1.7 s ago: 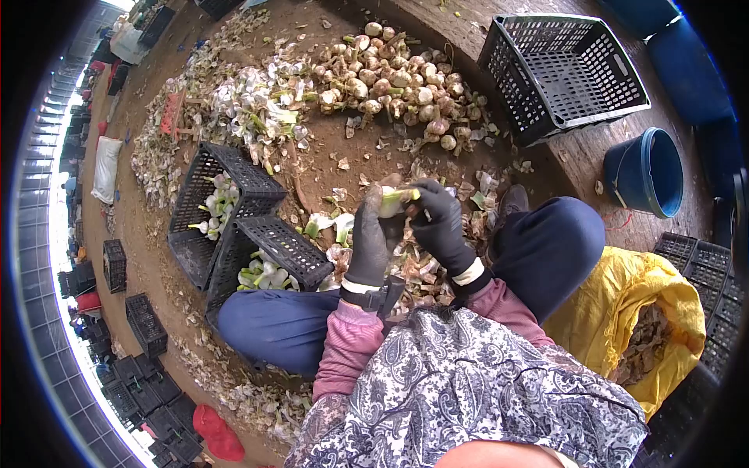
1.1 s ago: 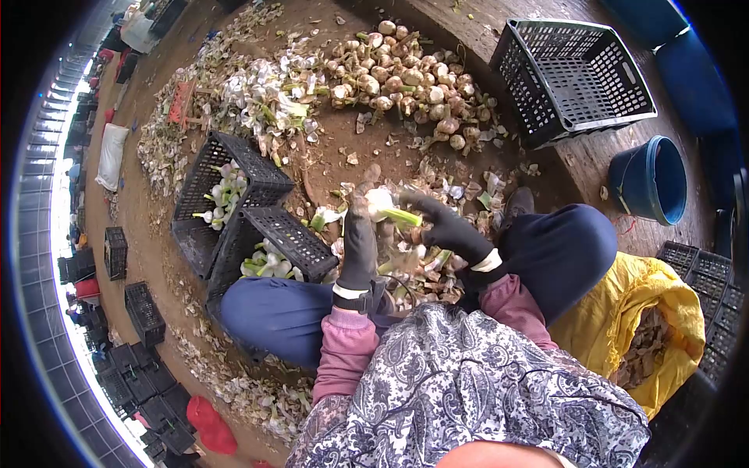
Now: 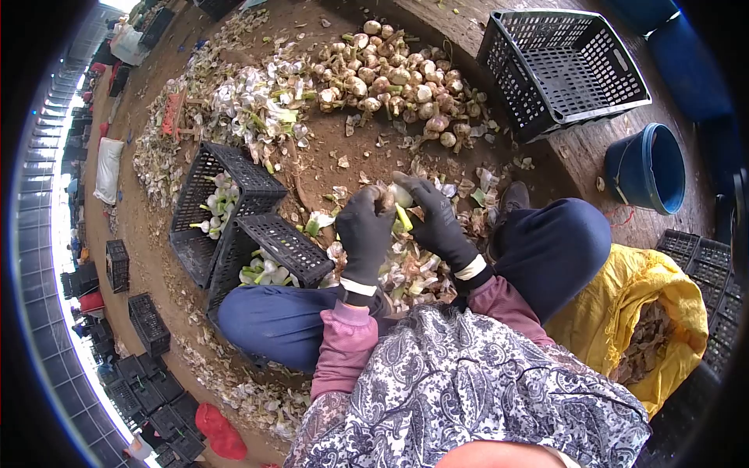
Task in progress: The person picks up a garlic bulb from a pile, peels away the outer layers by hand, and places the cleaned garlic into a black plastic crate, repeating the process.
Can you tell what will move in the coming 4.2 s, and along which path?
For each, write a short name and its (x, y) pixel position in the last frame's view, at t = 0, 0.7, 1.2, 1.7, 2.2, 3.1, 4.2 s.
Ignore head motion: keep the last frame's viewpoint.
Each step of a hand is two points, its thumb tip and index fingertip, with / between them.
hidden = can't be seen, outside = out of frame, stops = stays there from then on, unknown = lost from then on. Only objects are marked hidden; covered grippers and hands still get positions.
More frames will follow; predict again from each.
garlic bulb with green stem: (399, 195) (387, 194) (226, 155) hidden hidden hidden hidden
pinkish garlic bulb with pale stem: (438, 123) (438, 123) (438, 123) (434, 130) (405, 180) (387, 198) (397, 195)
left hand: (386, 199)/(380, 191) (394, 200)/(382, 175) (360, 129)/(359, 124) (436, 143)/(422, 130) (414, 193)/(396, 168) (366, 195)/(394, 194) (381, 197)/(375, 176)
right hand: (402, 213)/(397, 176) (408, 212)/(394, 175) (434, 192)/(428, 162) (456, 183)/(454, 159) (425, 178)/(417, 190) (407, 202)/(408, 188) (392, 219)/(393, 183)

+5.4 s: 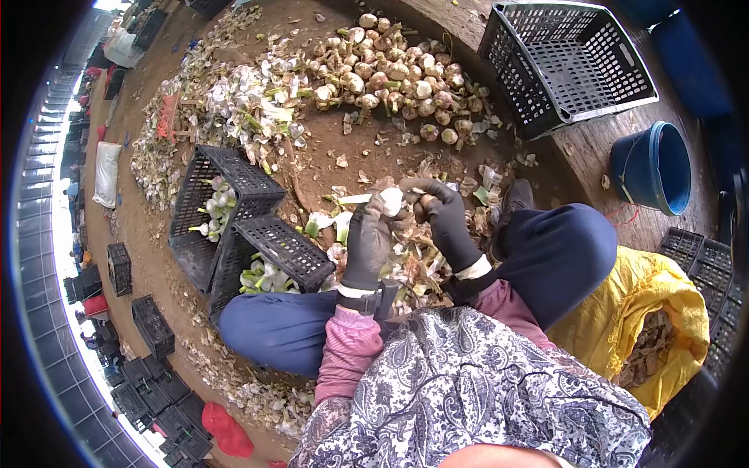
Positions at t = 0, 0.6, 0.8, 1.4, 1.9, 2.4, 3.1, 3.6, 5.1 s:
garlic bulb with thick green stem: (428, 132) (428, 132) (429, 130) (404, 190) (395, 198) (391, 199) (395, 199) (382, 208) (393, 197)
left hand: (372, 198)/(387, 184) (427, 133)/(418, 120) (434, 135)/(432, 123) (414, 191)/(400, 168) (403, 218)/(385, 183) (366, 199)/(394, 192) (374, 190)/(401, 177) (359, 205)/(388, 198) (392, 197)/(388, 182)
right hand: (420, 200)/(405, 187) (444, 188)/(431, 176) (455, 194)/(442, 173) (409, 199)/(407, 180) (409, 192)/(398, 190) (410, 201)/(410, 186) (417, 196)/(413, 192) (405, 223)/(405, 182) (406, 213)/(403, 176)

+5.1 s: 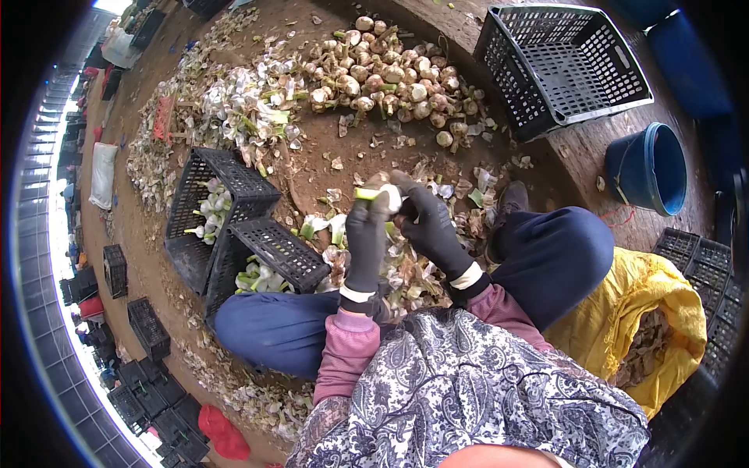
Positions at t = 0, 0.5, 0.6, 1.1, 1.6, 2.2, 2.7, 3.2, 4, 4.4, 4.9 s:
garlic bulb with thick green stem: (389, 199) (385, 199) (379, 200) (215, 197) hidden hidden hidden hidden hidden hidden hidden
garlic bulb with slender green stem: (444, 138) (444, 138) (444, 138) (444, 138) (445, 139) (397, 196) (387, 202) (395, 202) (392, 201) (386, 206) (387, 219)
left hand: (388, 199)/(383, 184) (360, 199)/(380, 191) (354, 201)/(375, 189) (228, 195)/(243, 169) (444, 142)/(442, 136) (410, 200)/(391, 170) (402, 217)/(377, 182) (405, 218)/(386, 185) (404, 209)/(380, 187) (371, 195)/(387, 190) (362, 205)/(398, 225)
right hand: (401, 215)/(398, 178) (401, 206)/(402, 194) (423, 190)/(420, 185) (406, 211)/(403, 200) (455, 181)/(456, 167) (405, 208)/(400, 188) (404, 199)/(396, 191) (406, 198)/(399, 198) (407, 209)/(412, 200) (409, 218)/(407, 202) (433, 188)/(421, 194)

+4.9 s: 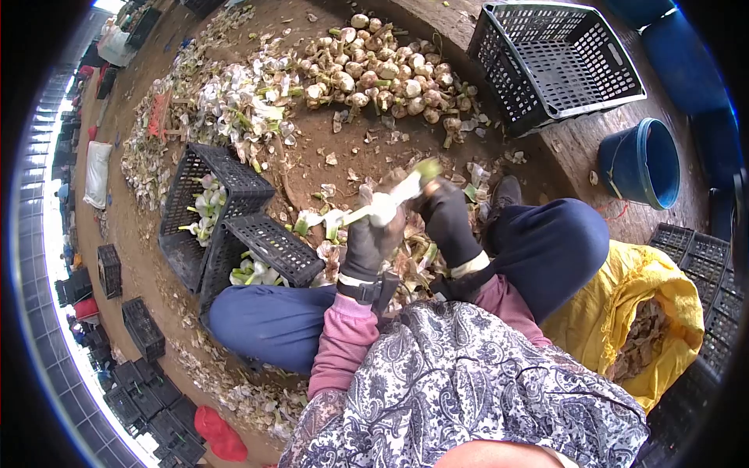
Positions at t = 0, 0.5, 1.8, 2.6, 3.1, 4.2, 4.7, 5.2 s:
garlic bulb with slender green stem: (382, 209) (380, 204) (369, 191) hidden hidden hidden hidden hidden
garlic bulb with long green stem: (452, 123) (452, 123) (452, 123) (452, 121) (392, 160) (384, 193) (395, 196) (383, 197)
left hand: (357, 195)/(393, 215) (364, 202)/(366, 182) (356, 191)/(366, 182) (460, 140)/(464, 119) (399, 158)/(400, 155) (391, 206)/(374, 176) (380, 185)/(402, 175) (360, 195)/(377, 172)
right hand: (427, 178)/(415, 184) (381, 226)/(378, 188) (418, 196)/(404, 178) (477, 159)/(469, 152) (430, 185)/(438, 167) (410, 195)/(404, 186) (423, 183)/(415, 175) (395, 227)/(391, 175)

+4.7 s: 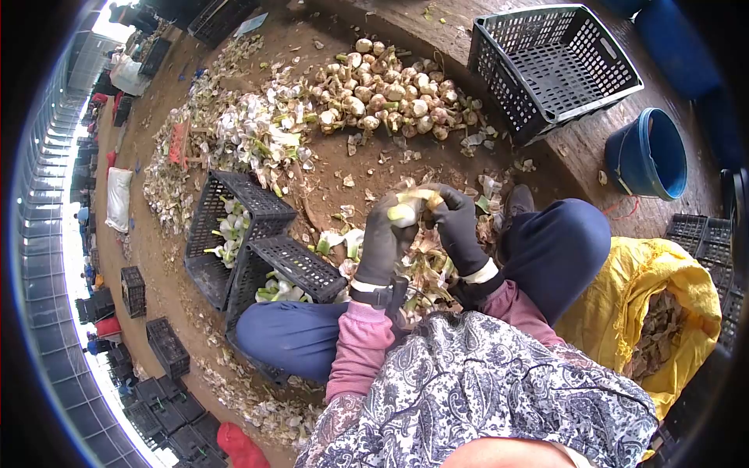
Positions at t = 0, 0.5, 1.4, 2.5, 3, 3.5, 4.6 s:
garlic bulb with long green stem: (405, 212) (393, 213) (415, 202) (417, 201) (416, 190) (411, 198) (399, 206)
left hand: (389, 202)/(409, 191) (372, 212)/(388, 191) (394, 217)/(392, 202) (405, 214)/(397, 205) (391, 212)/(394, 205) (390, 215)/(388, 200) (398, 219)/(384, 193)
right hand: (430, 198)/(422, 191) (406, 241)/(400, 193) (413, 218)/(416, 188) (417, 217)/(417, 187) (413, 212)/(416, 178) (405, 222)/(409, 183) (427, 209)/(416, 193)

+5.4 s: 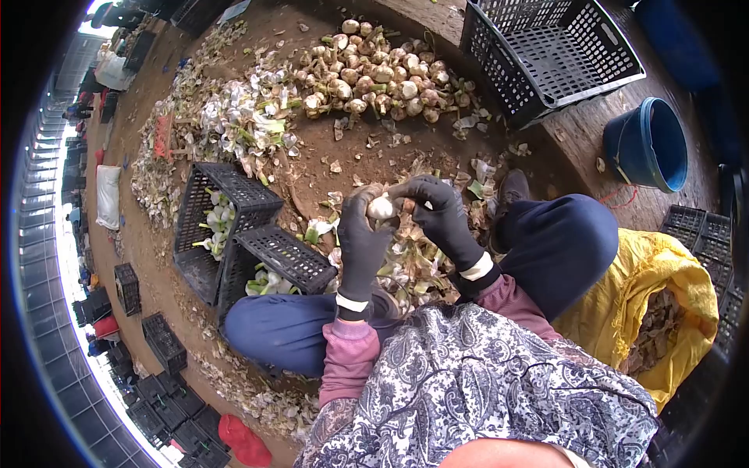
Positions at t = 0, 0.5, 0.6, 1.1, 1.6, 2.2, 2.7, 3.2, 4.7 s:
left hand: (394, 217)/(378, 191) (385, 216)/(369, 181) (365, 205)/(370, 183) (371, 202)/(370, 188) (345, 199)/(380, 199) (350, 198)/(388, 202) (344, 198)/(380, 199) (341, 200)/(380, 204) (370, 112)/(353, 95)
right hand: (399, 205)/(396, 193) (400, 209)/(392, 190) (400, 210)/(390, 192) (406, 211)/(399, 199) (399, 217)/(392, 200) (422, 190)/(420, 172) (397, 215)/(387, 193) (399, 212)/(390, 194) (438, 184)/(427, 163)

